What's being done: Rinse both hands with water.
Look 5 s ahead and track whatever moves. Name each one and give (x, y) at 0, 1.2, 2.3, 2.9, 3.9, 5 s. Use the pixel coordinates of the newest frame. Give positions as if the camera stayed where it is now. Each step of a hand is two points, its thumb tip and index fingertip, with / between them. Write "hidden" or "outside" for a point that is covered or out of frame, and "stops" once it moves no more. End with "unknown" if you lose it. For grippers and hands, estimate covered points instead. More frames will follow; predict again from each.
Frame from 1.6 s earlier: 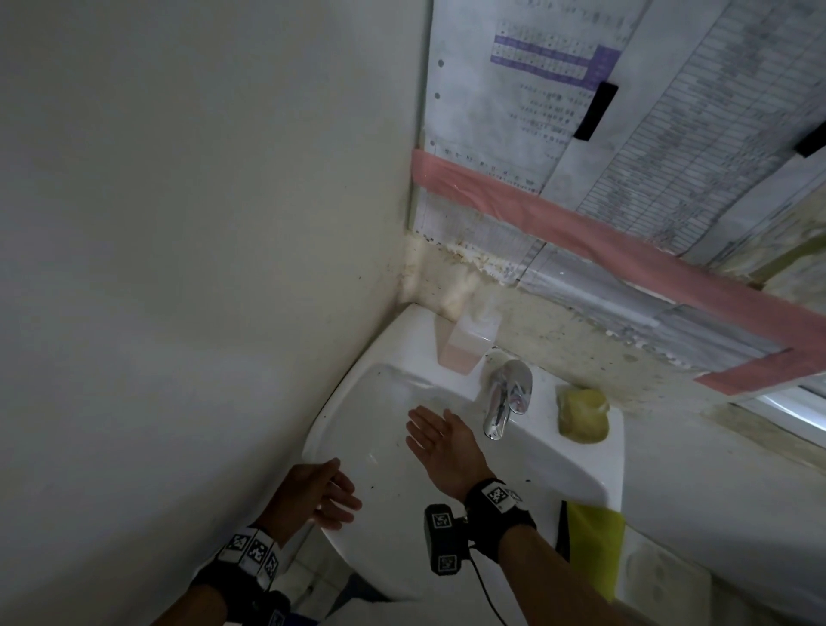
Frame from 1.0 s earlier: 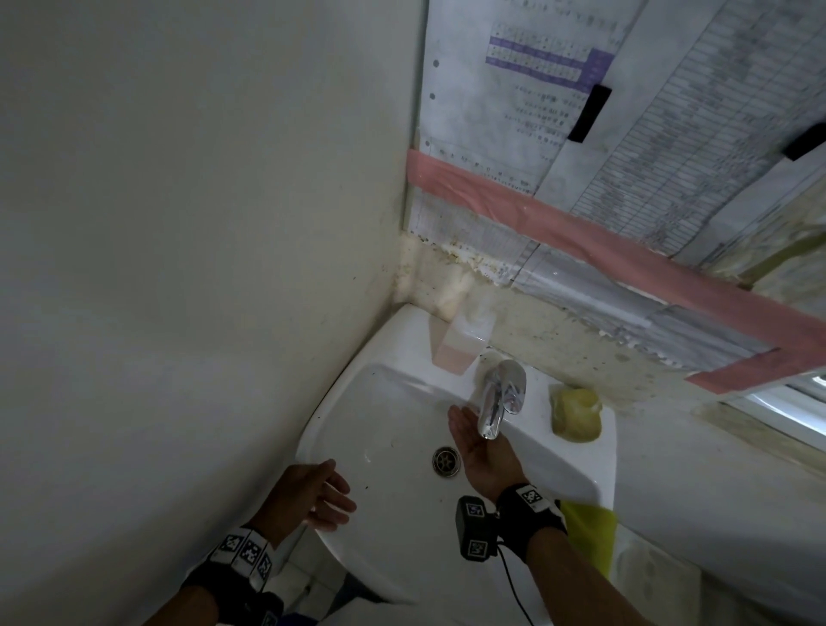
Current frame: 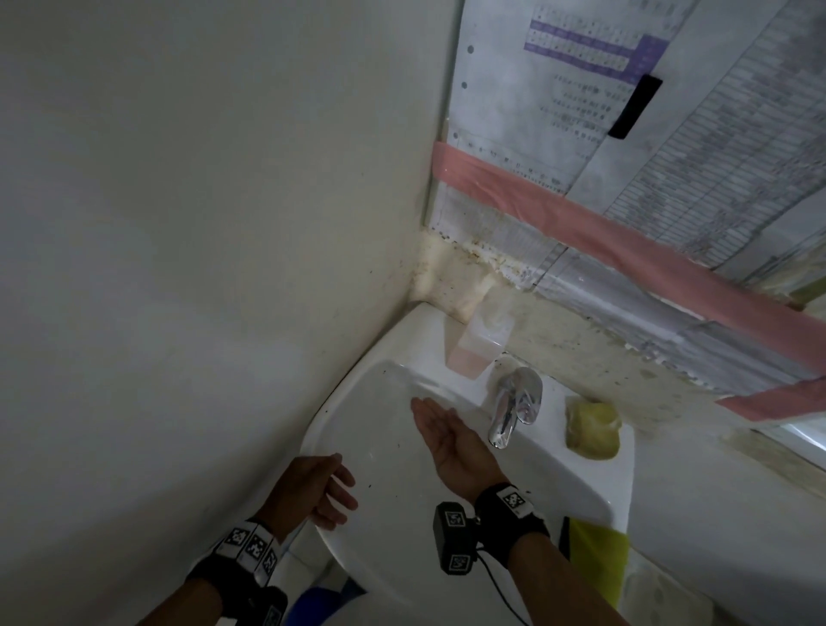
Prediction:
right hand: (447, 412)/(423, 407) (473, 421)/(460, 418) (384, 394)/(364, 408) (451, 420)/(427, 417) (379, 411)/(356, 440) (483, 425)/(461, 416)

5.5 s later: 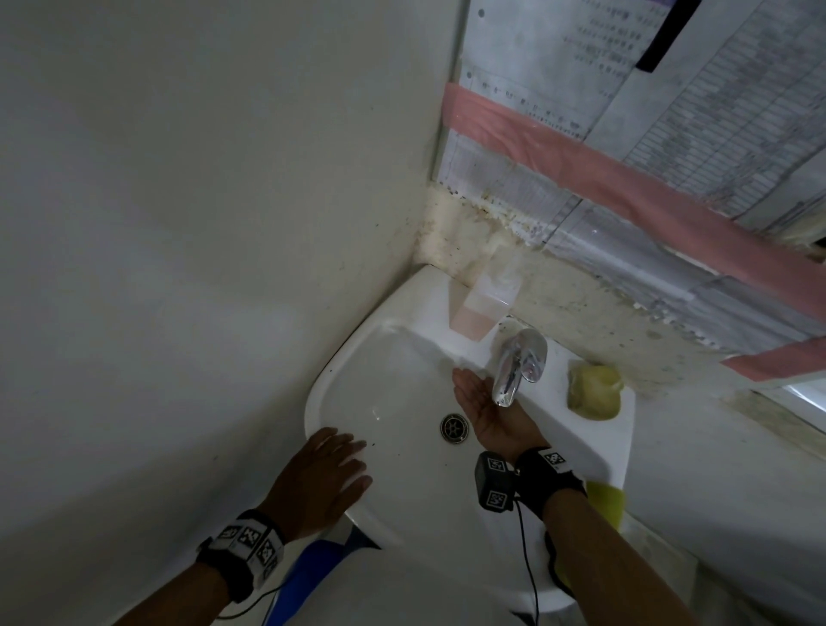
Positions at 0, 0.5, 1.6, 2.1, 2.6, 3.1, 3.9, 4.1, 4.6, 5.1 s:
left hand: (364, 486)/(362, 476) (379, 501)/(334, 413) (380, 500)/(342, 414) stops
right hand: (482, 380)/(460, 375) (359, 394)/(342, 435) (483, 371)/(462, 364) (364, 416)/(349, 450) (454, 396)/(427, 404) (469, 386)/(443, 388) (460, 401)/(432, 407) (491, 380)/(469, 380) (429, 399)/(406, 414) (484, 391)/(458, 389)

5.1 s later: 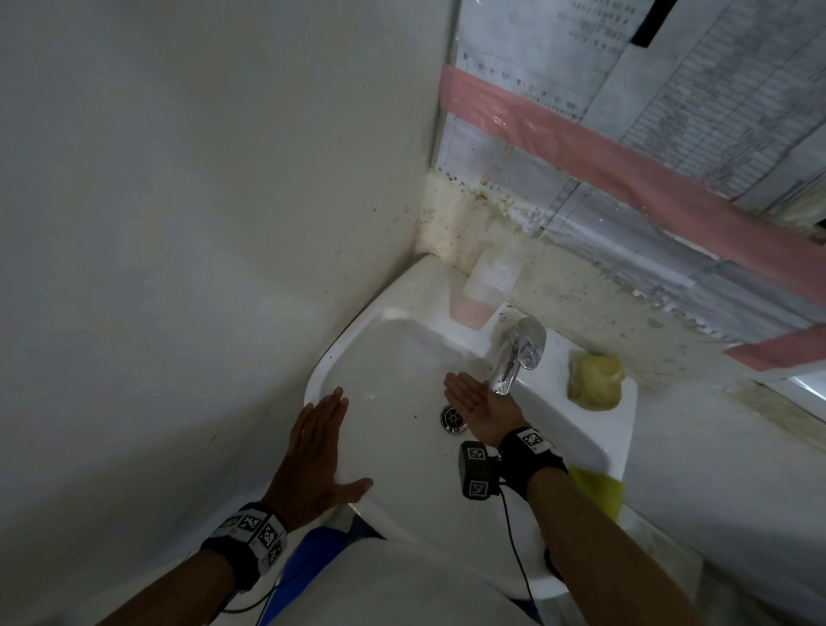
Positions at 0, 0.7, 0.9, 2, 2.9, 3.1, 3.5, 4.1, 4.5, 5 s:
left hand: (377, 483)/(345, 401) (377, 481)/(346, 402) (376, 482)/(346, 403) (362, 458)/(347, 406) (388, 439)/(387, 425) (396, 441)/(393, 431) (392, 439)/(386, 433) (383, 440)/(377, 444) (383, 440)/(375, 446) (383, 441)/(374, 450)
right hand: (484, 380)/(458, 379) (377, 408)/(363, 431) (385, 400)/(370, 424) (394, 455)/(394, 489) (464, 386)/(436, 401) (429, 441)/(422, 471) (424, 450)/(417, 478) (475, 374)/(450, 386) (435, 493)/(448, 529) (479, 386)/(458, 400)

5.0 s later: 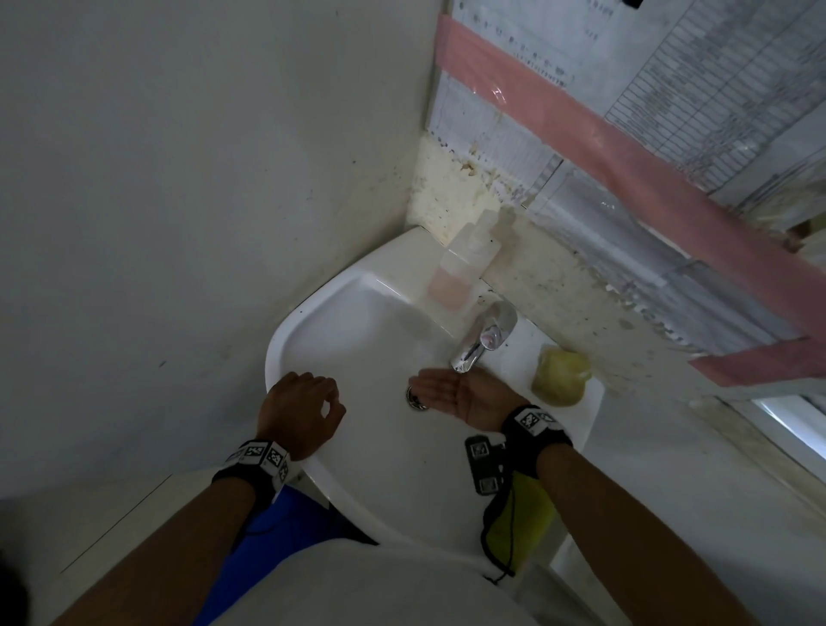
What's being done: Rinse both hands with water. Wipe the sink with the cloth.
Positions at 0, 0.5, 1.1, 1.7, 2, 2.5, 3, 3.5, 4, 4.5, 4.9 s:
yellow cloth with black trim: (521, 519) (521, 519) (521, 519) (521, 519) (521, 519) (521, 519) (521, 519) (521, 519) (521, 519) (521, 519) (611, 568)
left hand: (339, 402)/(329, 409) (340, 402)/(329, 410) (340, 402)/(329, 412) (339, 402)/(328, 412) (338, 402)/(327, 413) (339, 401)/(328, 413) (338, 402)/(327, 414) (339, 402)/(327, 413) (346, 412)/(336, 421) (495, 464)/(482, 461) (527, 497)/(506, 476)
right hand: (443, 363)/(422, 375) (429, 373)/(402, 394) (420, 439)/(415, 469) (450, 348)/(431, 342) (422, 424)/(412, 454) (417, 445)/(418, 472) (444, 351)/(418, 354) (411, 490)/(439, 509) (492, 424)/(478, 434) (603, 475)/(584, 476) (548, 510)/(540, 491)

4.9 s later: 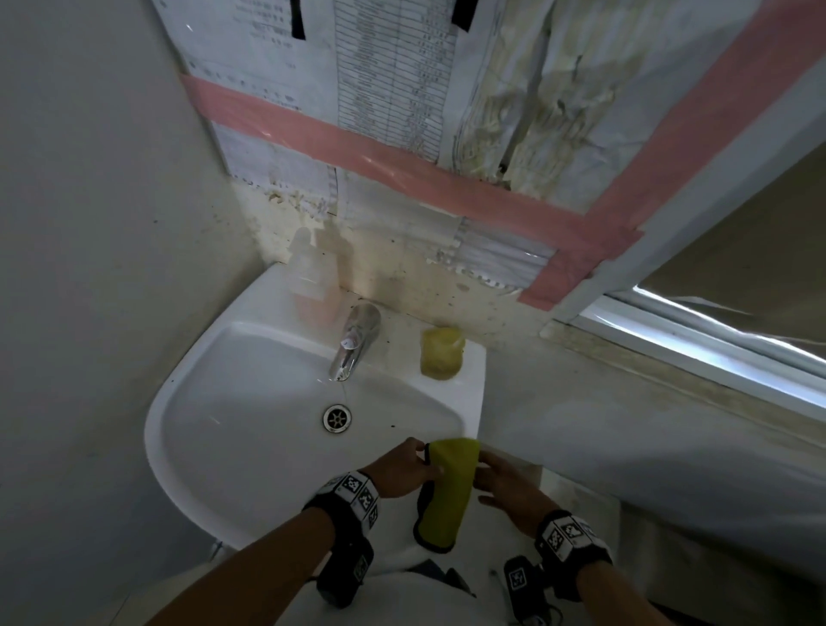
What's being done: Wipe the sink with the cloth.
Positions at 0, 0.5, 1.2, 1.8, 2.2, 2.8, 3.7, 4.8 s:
yellow cloth with black trim: (447, 490) (463, 479) (470, 437) (415, 402) (344, 402) (189, 479) (200, 491) (175, 474)
left hand: (445, 471)/(428, 461) (425, 428)/(431, 435) (395, 402)/(405, 421) (386, 392)/(399, 377) (320, 382)/(292, 372) (147, 459)/(159, 444) (188, 471)/(186, 442) (284, 465)/(287, 475)
right hand: (472, 476)/(462, 462) (486, 458)/(487, 450) (465, 378)/(446, 373) (463, 378)/(437, 385) (422, 389)/(431, 395) (258, 453)/(260, 469) (228, 466)/(221, 494) (330, 370)/(316, 377)

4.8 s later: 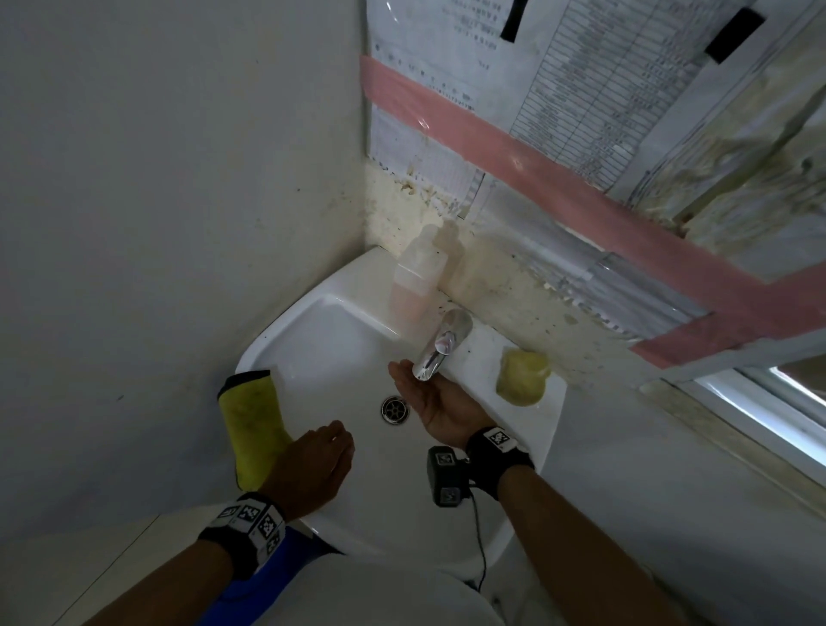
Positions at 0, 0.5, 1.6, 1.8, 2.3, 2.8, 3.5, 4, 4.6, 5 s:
left hand: (349, 445)/(346, 454) (353, 460)/(344, 470) (352, 456)/(342, 470) (351, 457)/(343, 469) (350, 457)/(342, 471) (351, 458)/(340, 473) (361, 417)/(374, 429) (385, 376)/(410, 382) (419, 366)/(420, 352) unknown
right hand: (414, 367)/(396, 369) (443, 500)/(454, 529) (428, 378)/(402, 381) (441, 447)/(429, 474) (443, 400)/(424, 415) (423, 371)/(406, 366) (424, 366)/(406, 361) (419, 377)/(399, 371) (408, 367)/(400, 362) (407, 366)/(401, 363)

